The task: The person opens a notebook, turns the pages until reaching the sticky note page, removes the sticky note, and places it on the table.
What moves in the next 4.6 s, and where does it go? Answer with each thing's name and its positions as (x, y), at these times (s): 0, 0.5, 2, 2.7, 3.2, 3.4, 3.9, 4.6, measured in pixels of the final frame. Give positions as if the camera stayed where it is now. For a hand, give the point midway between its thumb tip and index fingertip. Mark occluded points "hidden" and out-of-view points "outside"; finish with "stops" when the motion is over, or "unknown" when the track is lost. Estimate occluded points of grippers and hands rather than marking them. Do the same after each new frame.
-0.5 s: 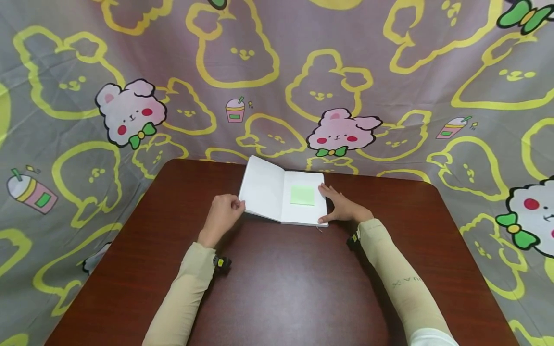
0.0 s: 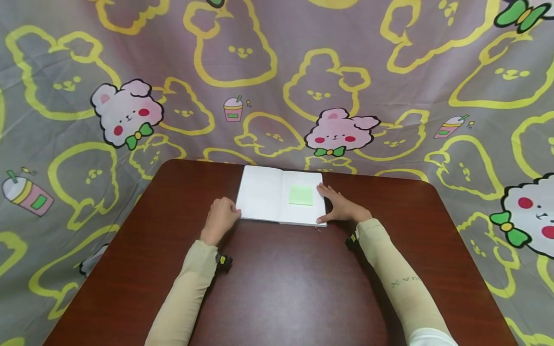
left hand: (234, 214) (234, 217) (275, 189) stops

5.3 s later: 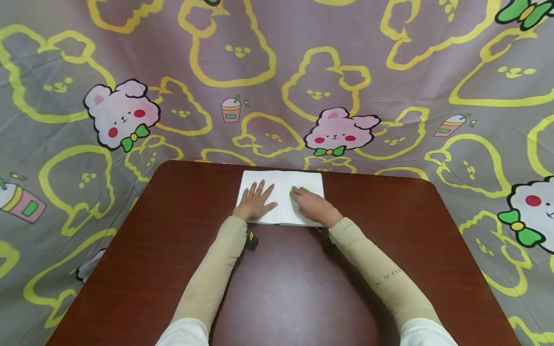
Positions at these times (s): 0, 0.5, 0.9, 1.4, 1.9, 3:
green sticky note: (299, 193) (299, 193) (298, 192) (298, 192) (298, 191) (335, 174)
right hand: (295, 198) (294, 196) (292, 195) (294, 196) (295, 190) (337, 174)

